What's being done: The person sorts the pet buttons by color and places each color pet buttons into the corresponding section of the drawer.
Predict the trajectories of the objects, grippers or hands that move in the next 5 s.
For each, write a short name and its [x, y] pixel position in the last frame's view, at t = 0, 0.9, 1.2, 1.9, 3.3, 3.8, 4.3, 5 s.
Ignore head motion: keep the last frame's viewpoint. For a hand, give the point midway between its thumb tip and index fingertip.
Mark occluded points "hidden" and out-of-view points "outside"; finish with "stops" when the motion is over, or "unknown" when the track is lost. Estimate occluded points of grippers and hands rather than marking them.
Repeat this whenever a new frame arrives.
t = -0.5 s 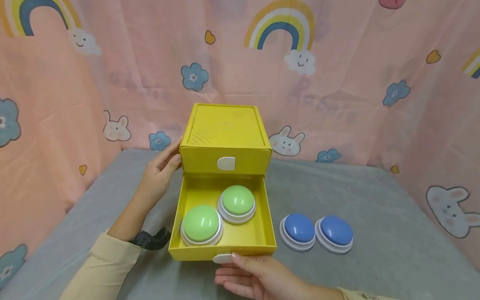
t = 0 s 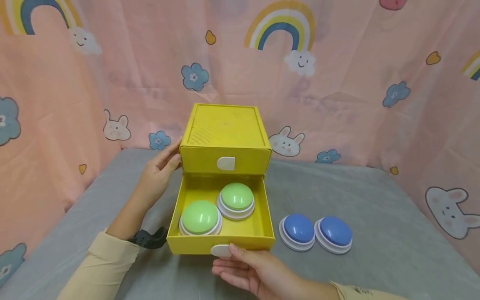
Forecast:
yellow plastic drawer with white handle: [222, 217] [222, 209] [222, 205] [222, 201] [223, 193] [223, 189] [223, 187] [224, 183]
right hand: [231, 247] [229, 230] [229, 224] [230, 214] [231, 197] [232, 193] [232, 191] [233, 186]

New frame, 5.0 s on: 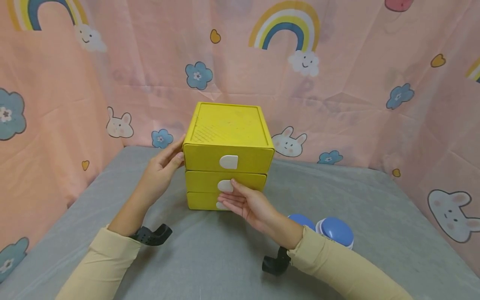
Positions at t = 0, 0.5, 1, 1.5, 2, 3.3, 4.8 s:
yellow plastic drawer with white handle: [222, 202] [222, 202] [222, 202] [222, 202] [223, 200] [224, 206] [221, 232]
right hand: [236, 185] [235, 185] [236, 200] [236, 206] [236, 206] [234, 212] [230, 266]

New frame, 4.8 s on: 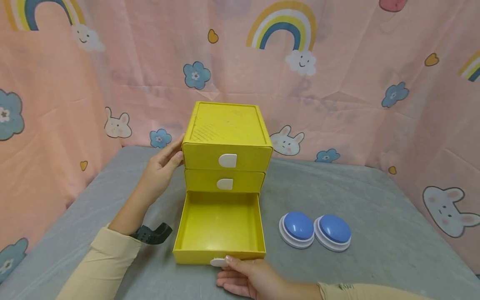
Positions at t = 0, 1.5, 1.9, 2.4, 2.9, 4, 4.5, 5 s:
right hand: [229, 264] [257, 283] [291, 238] [306, 213] [305, 213] [303, 224] [303, 224] [304, 219]

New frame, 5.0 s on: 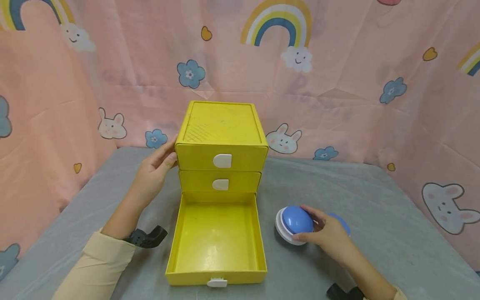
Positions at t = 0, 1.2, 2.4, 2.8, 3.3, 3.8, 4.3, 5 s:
blue pet button with white base: [295, 224] [254, 216] [202, 230] [200, 239] [198, 242] stops
right hand: [301, 218] [262, 210] [210, 225] [207, 234] [205, 237] [205, 240] [236, 212] [305, 198]

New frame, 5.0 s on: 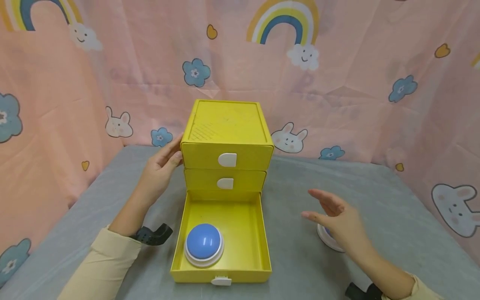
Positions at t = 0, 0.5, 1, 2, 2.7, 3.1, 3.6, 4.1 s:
blue pet button with white base: [331, 235] [331, 235] [331, 235] [338, 231] [325, 218] [302, 206] [281, 206] [257, 208]
right hand: [310, 199] [336, 194] [342, 206] [343, 223] [331, 212] [309, 201] [289, 199] [264, 203]

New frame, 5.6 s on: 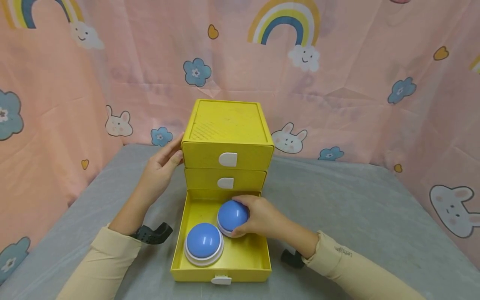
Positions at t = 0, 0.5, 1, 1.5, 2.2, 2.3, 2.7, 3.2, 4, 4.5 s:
yellow plastic drawer with white handle: [223, 237] [223, 237] [223, 237] [223, 237] [223, 237] [223, 237] [222, 238] [222, 235] [222, 216] [223, 207]
blue pet button with white base: [204, 243] [204, 243] [204, 243] [204, 243] [204, 243] [204, 243] [204, 243] [204, 240] [207, 207] [209, 196]
blue pet button with white base: [234, 217] [234, 219] [234, 220] [234, 220] [234, 220] [234, 220] [234, 220] [234, 217] [234, 197] hidden
right hand: [238, 215] [241, 215] [252, 242] [244, 281] [237, 295] [235, 294] [229, 284] [228, 274] [231, 229] [233, 210]

